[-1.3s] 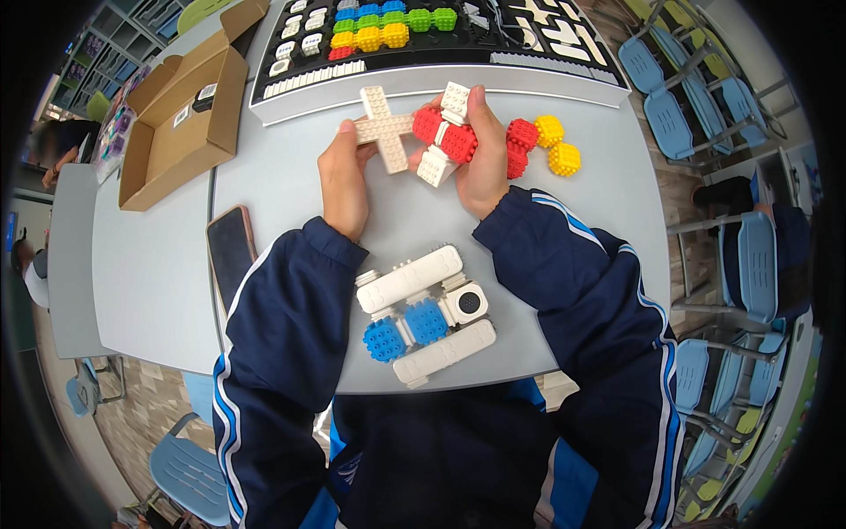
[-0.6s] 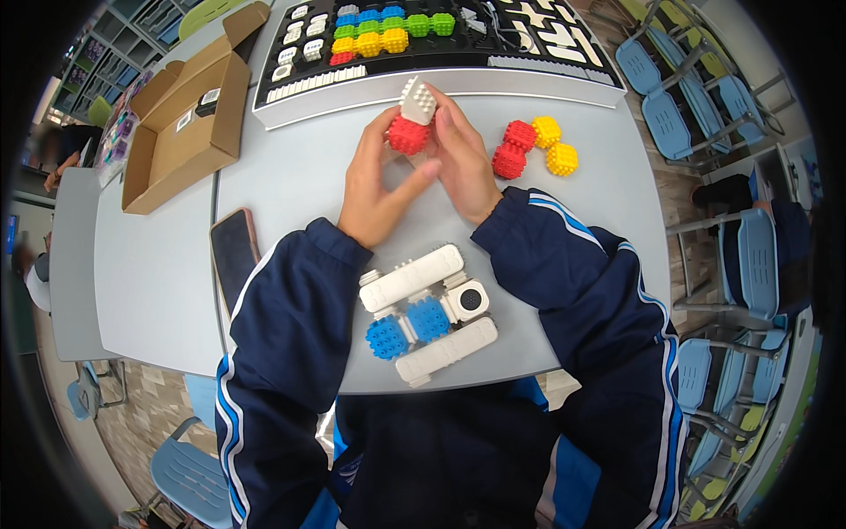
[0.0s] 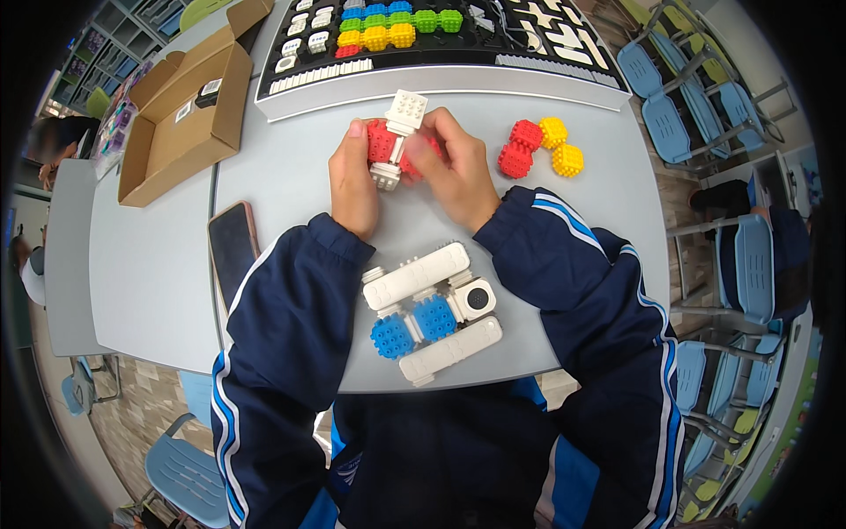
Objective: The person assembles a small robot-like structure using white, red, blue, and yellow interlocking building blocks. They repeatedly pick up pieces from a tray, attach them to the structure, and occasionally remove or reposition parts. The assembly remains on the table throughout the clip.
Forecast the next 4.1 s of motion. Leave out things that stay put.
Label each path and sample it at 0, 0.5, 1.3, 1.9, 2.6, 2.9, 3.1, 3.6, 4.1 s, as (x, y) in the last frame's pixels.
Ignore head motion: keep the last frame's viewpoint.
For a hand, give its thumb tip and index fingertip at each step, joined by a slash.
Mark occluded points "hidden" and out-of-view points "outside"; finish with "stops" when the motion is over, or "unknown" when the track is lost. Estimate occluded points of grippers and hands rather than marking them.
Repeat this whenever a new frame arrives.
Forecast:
red double block with white connector: (399, 147) (412, 147) (414, 168) (377, 116) (388, 121) (389, 123) (388, 122) (381, 113) (356, 116)
small white studded block: (407, 110) (418, 114) (490, 99) (428, 114) stops
small white studded block: (385, 175) (398, 179) (394, 194) (400, 145) (408, 147) (410, 147) (411, 146) (419, 146) (434, 115)
left hand: (350, 123)/(392, 127) (387, 127)/(409, 142) (396, 138)/(416, 154) (363, 118)/(376, 114) (377, 124)/(379, 103) (381, 127)/(380, 105) (378, 128)/(381, 108) (390, 130)/(368, 91) (345, 118)/(345, 119)
right hand: (407, 139)/(413, 142) (430, 113)/(413, 138) (472, 92)/(460, 106) (416, 128)/(448, 121) (396, 172)/(430, 156) (395, 174)/(430, 158) (397, 171)/(425, 158) (402, 171)/(429, 162) (429, 129)/(427, 129)

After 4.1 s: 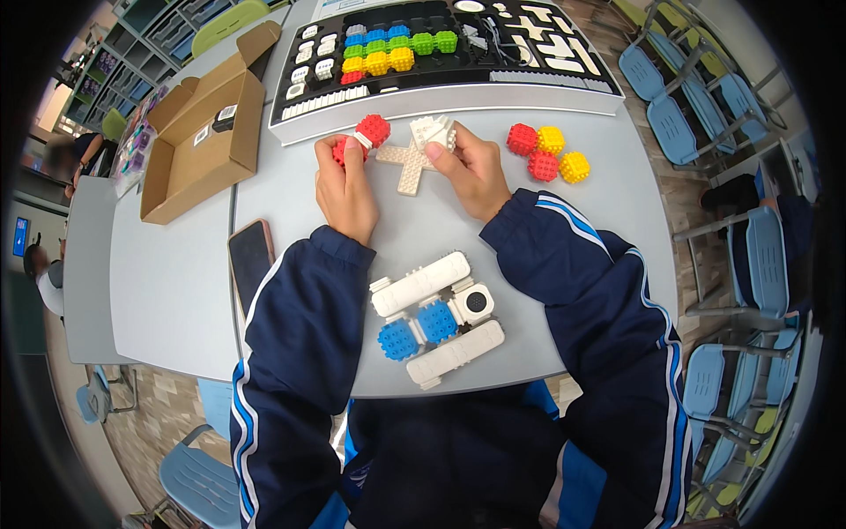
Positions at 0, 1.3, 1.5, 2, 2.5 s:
small white studded block: (432, 134) (416, 189) (416, 189) (423, 182) (424, 182)
left hand: (351, 141)/(351, 142) (403, 182)/(400, 186) (401, 172)/(403, 182) (405, 179)/(402, 187) (402, 176)/(401, 192)
right hand: (427, 147)/(427, 147) (417, 171)/(427, 227) (418, 168)/(432, 226) (398, 198)/(418, 195) (408, 196)/(411, 188)

